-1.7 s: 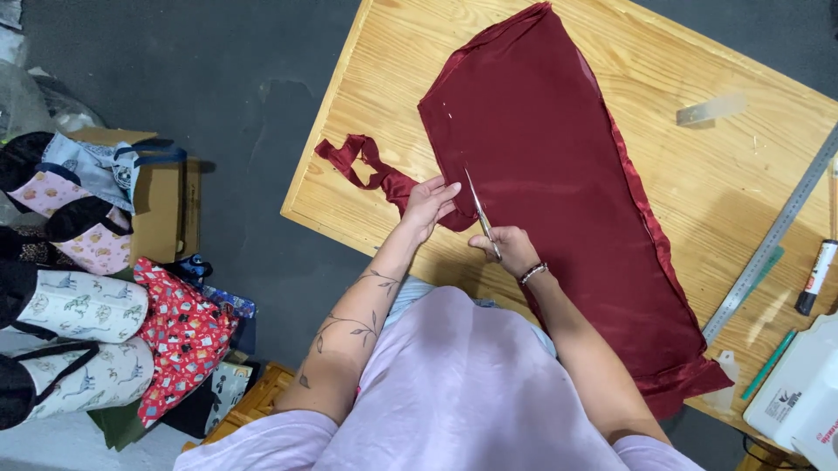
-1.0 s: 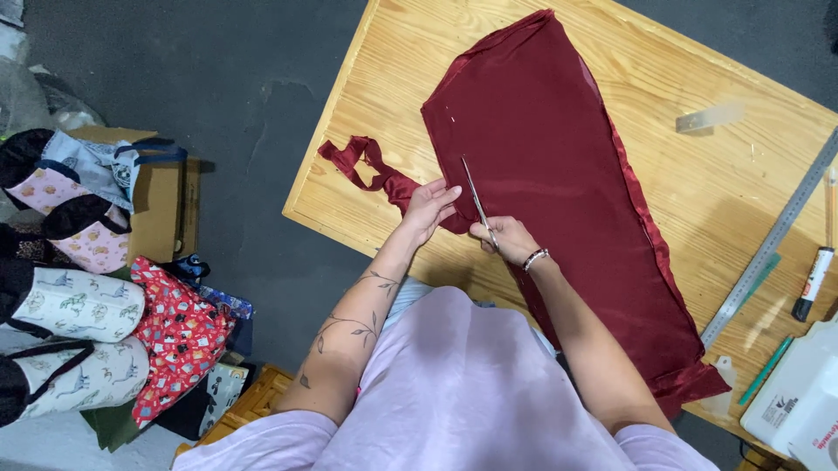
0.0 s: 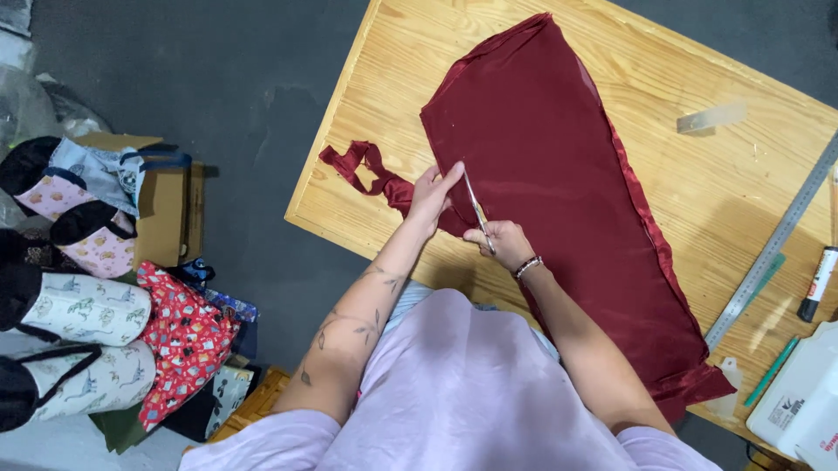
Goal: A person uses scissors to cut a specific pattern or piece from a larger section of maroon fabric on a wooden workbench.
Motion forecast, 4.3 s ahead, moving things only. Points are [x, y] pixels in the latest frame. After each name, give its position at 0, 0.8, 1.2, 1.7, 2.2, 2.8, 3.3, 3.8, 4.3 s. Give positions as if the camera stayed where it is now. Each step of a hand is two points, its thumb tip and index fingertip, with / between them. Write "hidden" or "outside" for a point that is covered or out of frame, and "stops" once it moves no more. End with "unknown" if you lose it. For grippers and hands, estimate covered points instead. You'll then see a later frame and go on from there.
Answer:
silver scissors: [479, 213] [474, 199] [475, 201] [473, 201] [468, 187] [467, 188] [467, 187] [463, 177] [464, 178]
left hand: [465, 167]/[455, 164] [456, 160]/[450, 161] [456, 159]/[450, 161] [455, 160]/[449, 161] [456, 162]/[450, 161] [456, 164]/[451, 162] [450, 140]/[446, 143] stops
right hand: [462, 236]/[481, 249] [462, 214]/[479, 238] [462, 219]/[479, 238] [458, 223]/[475, 237] [454, 198]/[467, 222] [453, 207]/[472, 225] [454, 211]/[472, 227] [449, 190]/[463, 214] [449, 191]/[467, 213]

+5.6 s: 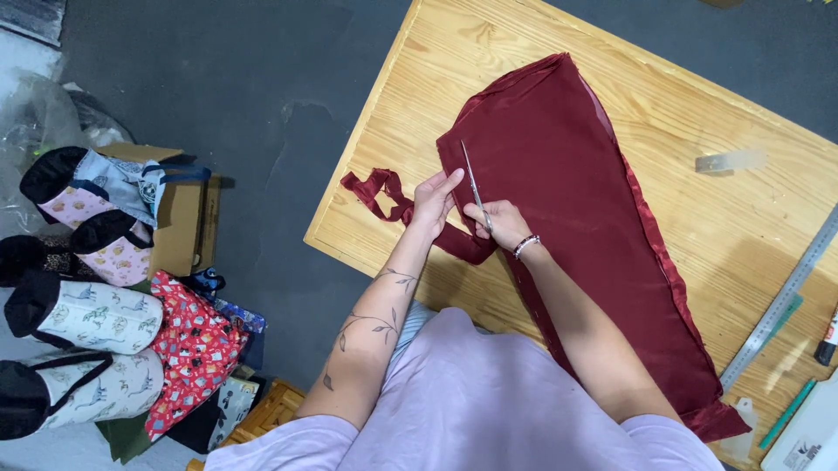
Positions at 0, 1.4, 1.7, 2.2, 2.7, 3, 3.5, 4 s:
silver scissors: [477, 195] [470, 180] [471, 179] [471, 187] [466, 174] [465, 170] stops
maroon fabric strip: [407, 212] [435, 231] stops
left hand: [465, 171]/[460, 167] [448, 146]/[443, 148] [448, 147]/[443, 150] [448, 145]/[443, 148] [444, 139]/[438, 141] stops
right hand: [461, 207]/[477, 231] [456, 193]/[473, 219] [460, 198]/[478, 218] [455, 205]/[476, 222] [452, 185]/[469, 212] [454, 180]/[472, 207] [457, 175]/[477, 206] [449, 175]/[469, 203]

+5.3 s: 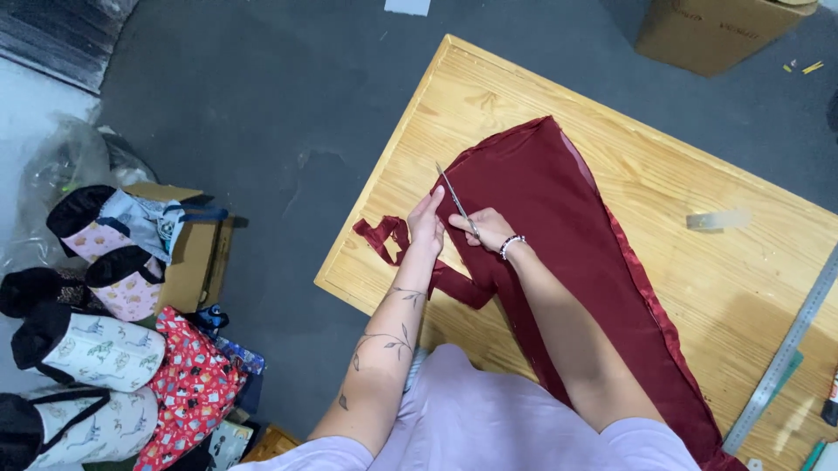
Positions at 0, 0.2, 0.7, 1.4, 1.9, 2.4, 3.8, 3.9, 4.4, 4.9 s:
silver scissors: [461, 209] [461, 208] [454, 201] [455, 202] [452, 199] [452, 201] [527, 204] stops
large maroon fabric piece: [581, 285] [580, 288] [577, 281] [578, 284] [576, 281] [574, 282] [587, 307] stops
maroon fabric strip: [443, 277] [442, 276] [440, 276] [439, 276] [439, 273] [438, 272] [427, 262] [426, 261] [513, 298] [565, 352]
left hand: [439, 194]/[434, 194] [440, 194]/[435, 194] [436, 191]/[431, 191] [436, 191]/[431, 190] [435, 190]/[432, 189] [434, 190]/[430, 189] [399, 256]/[391, 239] [416, 272]/[400, 238] [502, 317]/[501, 306] [572, 278]/[558, 316]
right hand: [447, 218]/[468, 238] [449, 223]/[470, 240] [441, 214]/[462, 234] [445, 219]/[463, 234] [445, 215]/[461, 231] [451, 221]/[460, 234] [473, 295]/[483, 265] [475, 291]/[479, 278] [554, 273]/[551, 276] [567, 356]/[593, 323]

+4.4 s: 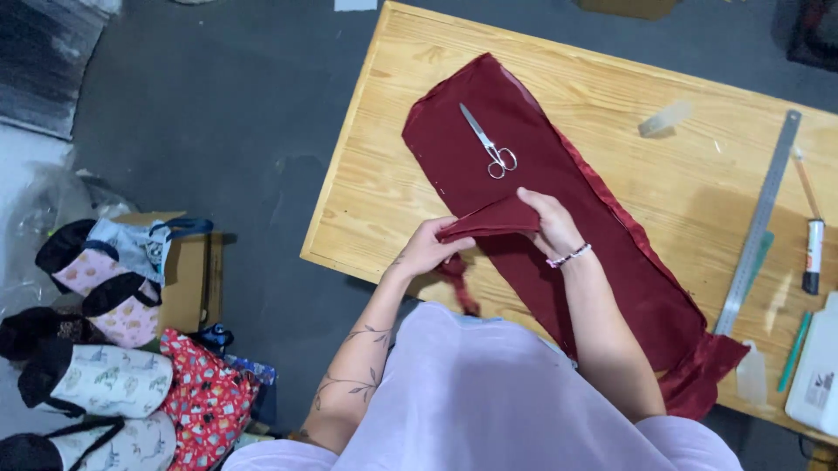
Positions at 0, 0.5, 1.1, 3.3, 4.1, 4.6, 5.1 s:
large maroon fabric piece: [563, 235] [563, 235] [563, 235] [563, 235] [541, 236] [517, 217] [509, 218]
maroon fabric strip: [482, 225] [532, 256] hidden hidden hidden hidden hidden
left hand: [474, 242]/[471, 234] [526, 184]/[520, 223] outside [646, 260]/[633, 276] [420, 140]/[405, 148] [384, 156]/[373, 156] [361, 223]/[354, 226]
right hand: [515, 194]/[514, 199] [539, 265]/[559, 232] outside [809, 374]/[810, 389] [630, 339]/[656, 355] [623, 296]/[633, 299] [650, 251]/[675, 250]

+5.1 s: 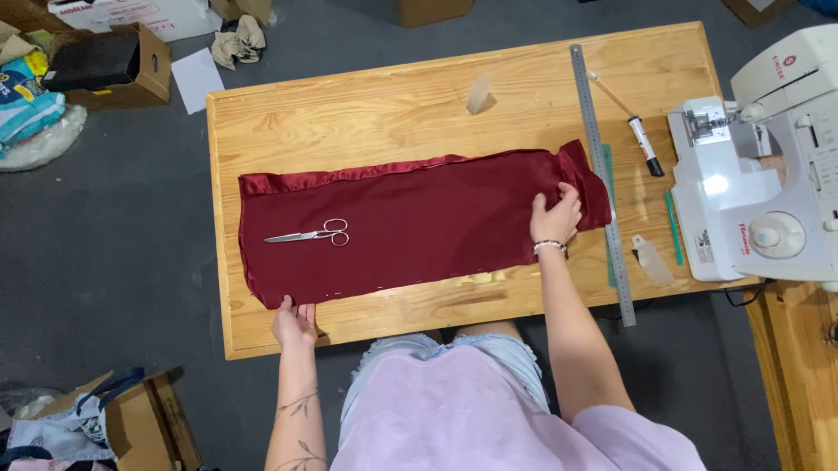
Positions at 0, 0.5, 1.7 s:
left hand: [288, 294]/[285, 300] [284, 294]/[281, 298] [278, 297]/[269, 296]
right hand: [541, 198]/[559, 188] [540, 245]/[550, 235] [455, 286]/[453, 284]

